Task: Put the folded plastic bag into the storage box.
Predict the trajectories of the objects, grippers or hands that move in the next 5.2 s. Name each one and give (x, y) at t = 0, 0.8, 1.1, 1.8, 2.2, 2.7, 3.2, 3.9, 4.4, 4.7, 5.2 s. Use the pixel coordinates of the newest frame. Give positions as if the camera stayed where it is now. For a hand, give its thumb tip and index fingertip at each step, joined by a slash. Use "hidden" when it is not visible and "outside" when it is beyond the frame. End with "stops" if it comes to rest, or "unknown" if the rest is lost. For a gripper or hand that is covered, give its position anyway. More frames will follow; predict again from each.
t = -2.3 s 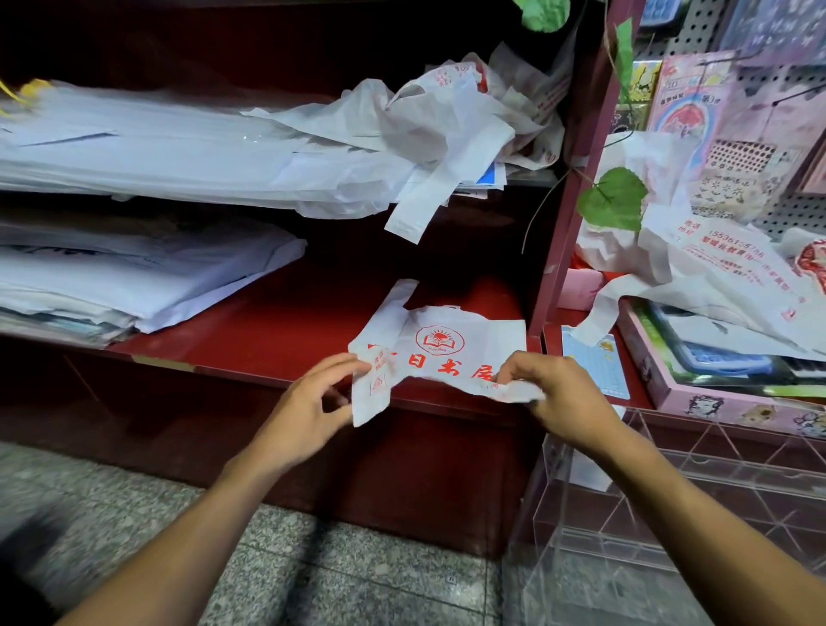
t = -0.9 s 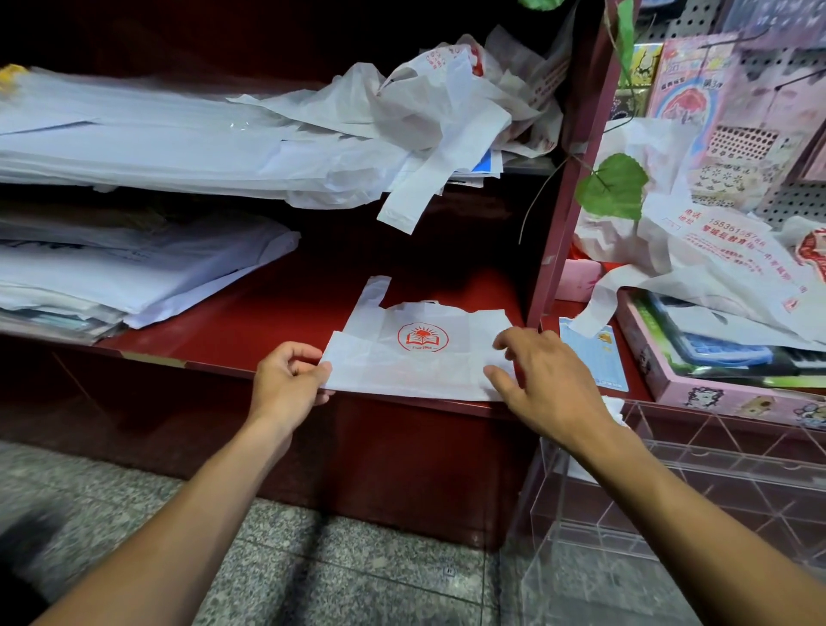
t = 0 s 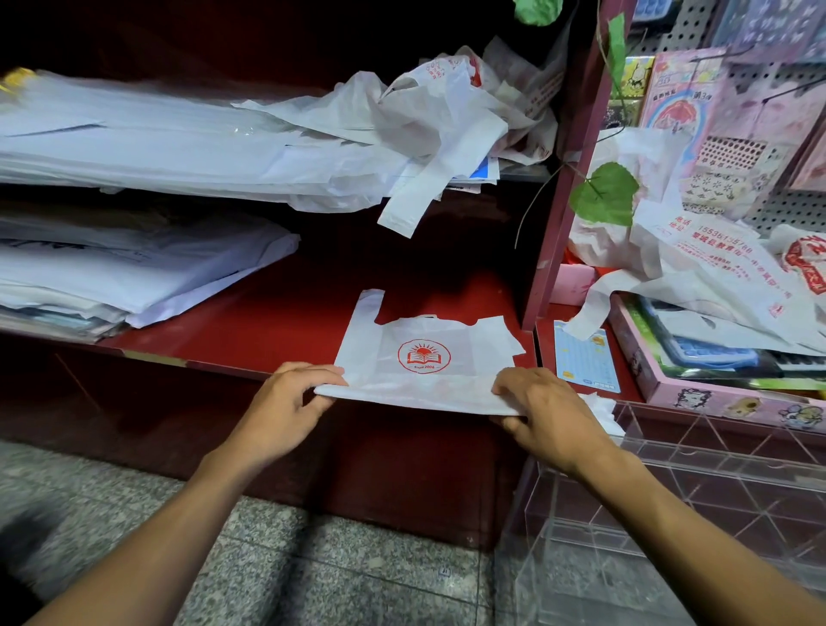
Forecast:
white plastic bag with red print: (423, 367) (415, 358) (416, 356) (413, 388) (417, 372) (411, 348) (411, 361) (412, 348) stops
left hand: (329, 401)/(347, 386) (331, 365)/(324, 347) (332, 372)/(339, 359) (340, 363)/(337, 353) (384, 419)/(380, 384) (345, 369)/(361, 347) (298, 383)/(339, 365) (323, 380)/(333, 375) (329, 359)/(316, 384) (335, 359)/(315, 382) (350, 360)/(354, 326)
right hand: (502, 418)/(496, 396) (501, 364)/(510, 338) (496, 362)/(505, 333) (513, 376)/(478, 364) (478, 355)/(473, 369) (502, 330)/(504, 387) (499, 382)/(485, 375) (491, 396)/(483, 386) (492, 351)/(508, 380) (492, 356)/(508, 379) (496, 358)/(507, 336)

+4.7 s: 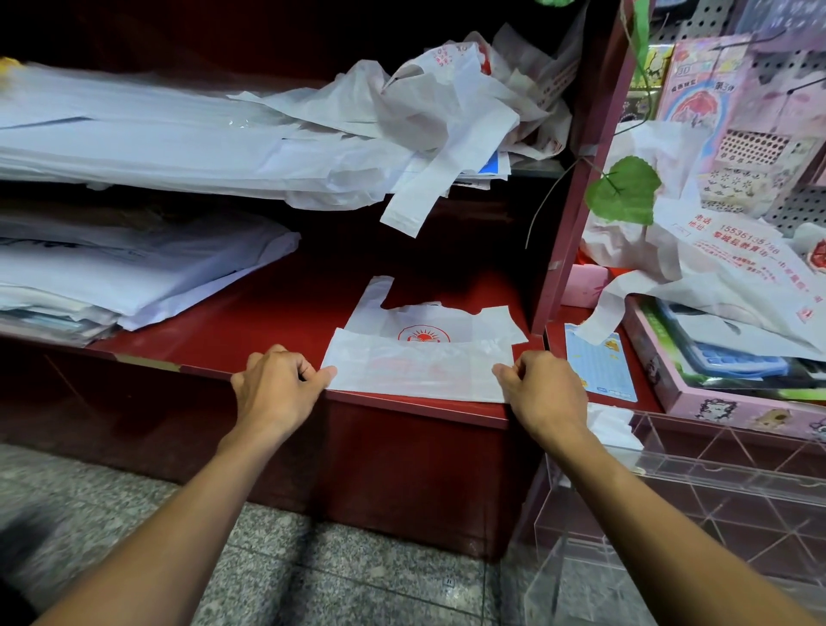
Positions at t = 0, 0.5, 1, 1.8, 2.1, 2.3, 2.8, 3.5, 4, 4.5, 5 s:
white plastic bag with red print: (419, 352) (422, 353) (427, 357) (425, 360) (415, 373) (416, 378) (413, 354) (417, 365) (416, 380) (416, 397) (416, 344)
left hand: (335, 365)/(314, 390) (350, 366)/(355, 330) (387, 383)/(400, 364) (351, 415)/(373, 347) (306, 405)/(343, 371) (302, 405)/(338, 377) (327, 369)/(326, 371) (349, 360)/(340, 336) (358, 407)/(372, 368) (308, 401)/(337, 382) (327, 331)/(319, 305)
right hand: (501, 362)/(517, 386) (505, 364)/(516, 341) (481, 384)/(482, 366) (467, 429)/(489, 353) (475, 434)/(482, 387) (487, 422)/(482, 392) (503, 366)/(512, 392) (502, 349)/(503, 340) (465, 424)/(456, 372) (500, 429)/(482, 382) (503, 341)/(518, 334)

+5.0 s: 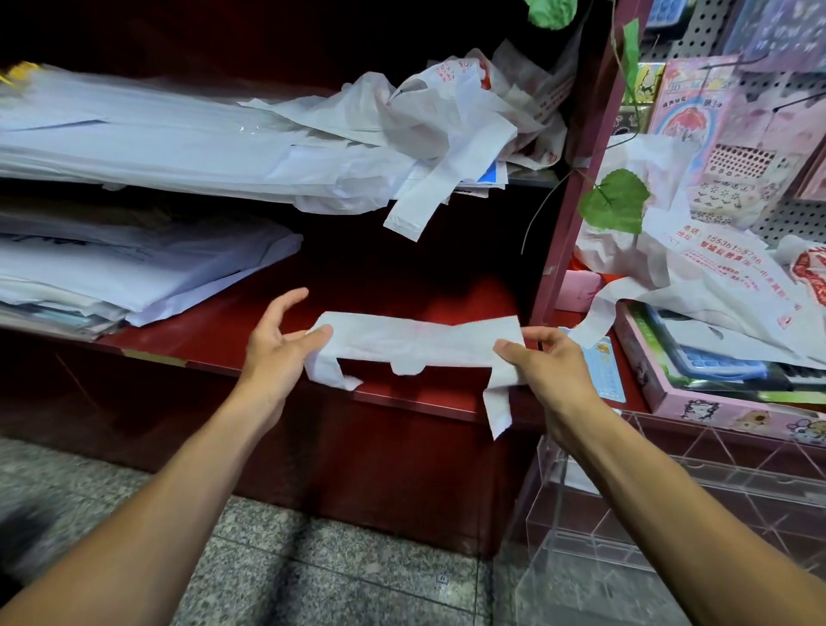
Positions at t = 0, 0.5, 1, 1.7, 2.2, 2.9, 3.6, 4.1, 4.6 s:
white plastic bag with red print: (416, 343) (421, 350) (411, 364) (422, 372) (422, 355) (435, 361) (438, 369) stops
left hand: (331, 329)/(324, 304) (336, 352)/(340, 341) (331, 365)/(328, 346) (397, 431)/(395, 382) (397, 398)/(387, 399) (402, 381)/(406, 369) (414, 379)/(407, 393) (424, 420)/(420, 378) (409, 379)/(407, 361)
right hand: (499, 342)/(514, 335) (501, 357)/(497, 344) (495, 327)/(511, 308) (449, 431)/(422, 382) (445, 386)/(450, 395) (459, 382)/(457, 365) (463, 381)/(460, 384) (456, 385)/(456, 360) (469, 386)/(473, 384)

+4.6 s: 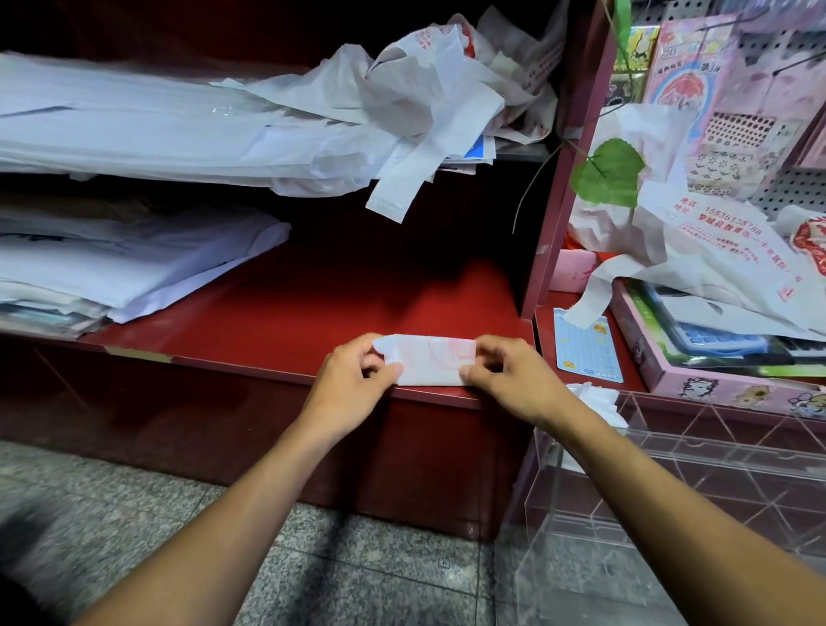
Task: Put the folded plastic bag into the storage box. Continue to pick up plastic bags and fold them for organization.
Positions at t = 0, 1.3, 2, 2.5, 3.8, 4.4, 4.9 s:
white plastic bag with red print: (429, 360) (507, 386) (805, 366) (758, 411) (680, 434) stops
white plastic bag with red print: (723, 240) (723, 240) (723, 240) (723, 240) (723, 240) (640, 294) (506, 347)
left hand: (400, 367)/(397, 349) (484, 395)/(492, 381) (611, 401)/(609, 368) (615, 410)/(615, 375) (580, 383)/(589, 355) (518, 306)/(537, 312) (491, 343)/(507, 364)
right hand: (462, 371)/(466, 369) (509, 375)/(512, 376) (766, 384)/(769, 355) (737, 378)/(712, 364) (733, 320)/(759, 304) (632, 377)/(605, 329) (561, 417)/(522, 417)

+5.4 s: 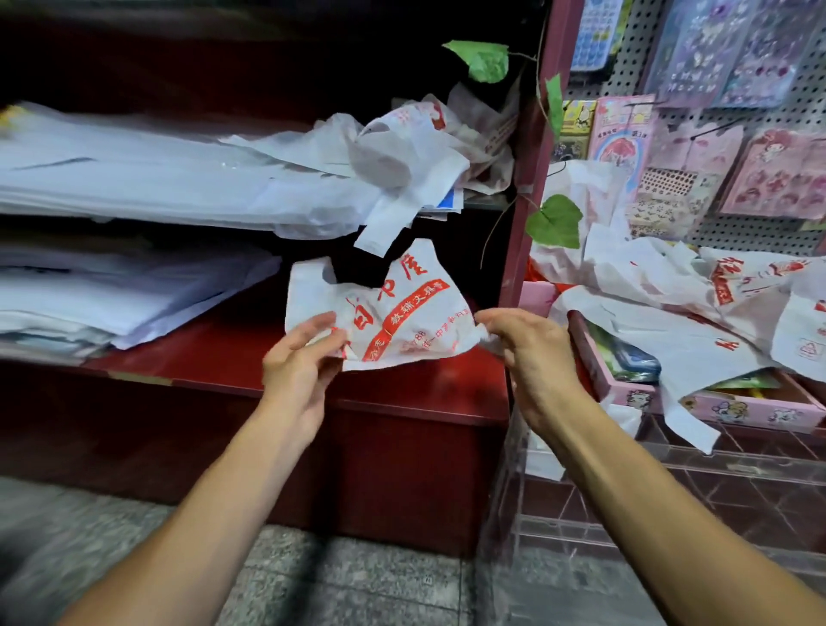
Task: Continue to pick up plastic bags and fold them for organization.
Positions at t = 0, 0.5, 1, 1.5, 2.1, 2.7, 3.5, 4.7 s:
white plastic bag with red print: (394, 314) (375, 356) (365, 366) (363, 360) (402, 322) (410, 326) (389, 368) (389, 356)
left hand: (347, 350)/(341, 331) (317, 409)/(326, 365) (293, 394)/(301, 383) (300, 397)/(301, 387) (287, 350)/(223, 335) (438, 380)/(457, 398) (327, 381)/(321, 359) (304, 360)/(312, 368)
right hand: (483, 336)/(473, 328) (414, 446)/(395, 382) (430, 420)/(437, 403) (421, 402)/(425, 402) (477, 327)/(465, 325) (452, 334)/(439, 321) (435, 396)/(450, 361) (463, 368)/(467, 348)

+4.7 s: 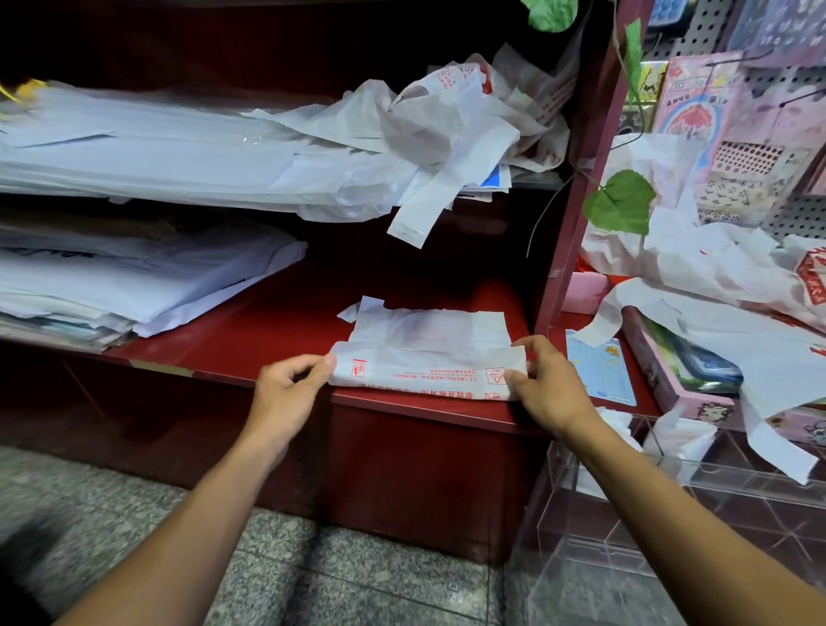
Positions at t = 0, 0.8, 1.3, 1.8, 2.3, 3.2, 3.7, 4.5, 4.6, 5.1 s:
white plastic bag with red print: (426, 354) (423, 355) (423, 354) (428, 362) (430, 369) (425, 379) (436, 380) (420, 356) (428, 353) (445, 376)
left hand: (333, 355)/(341, 364) (342, 387)/(334, 370) (367, 407)/(384, 370) (358, 403)/(361, 400) (349, 380)/(342, 351) (355, 400)/(363, 389) (376, 399)/(361, 346) (353, 335)/(353, 316) (356, 346)/(347, 306) (349, 352)/(351, 348)
right hand: (508, 369)/(512, 347) (505, 377)/(513, 343) (467, 422)/(470, 370) (501, 405)/(490, 409) (509, 382)/(515, 348) (493, 411)/(481, 391) (518, 384)/(525, 342) (491, 369)/(497, 356) (492, 371)/(503, 348) (517, 388)/(509, 350)

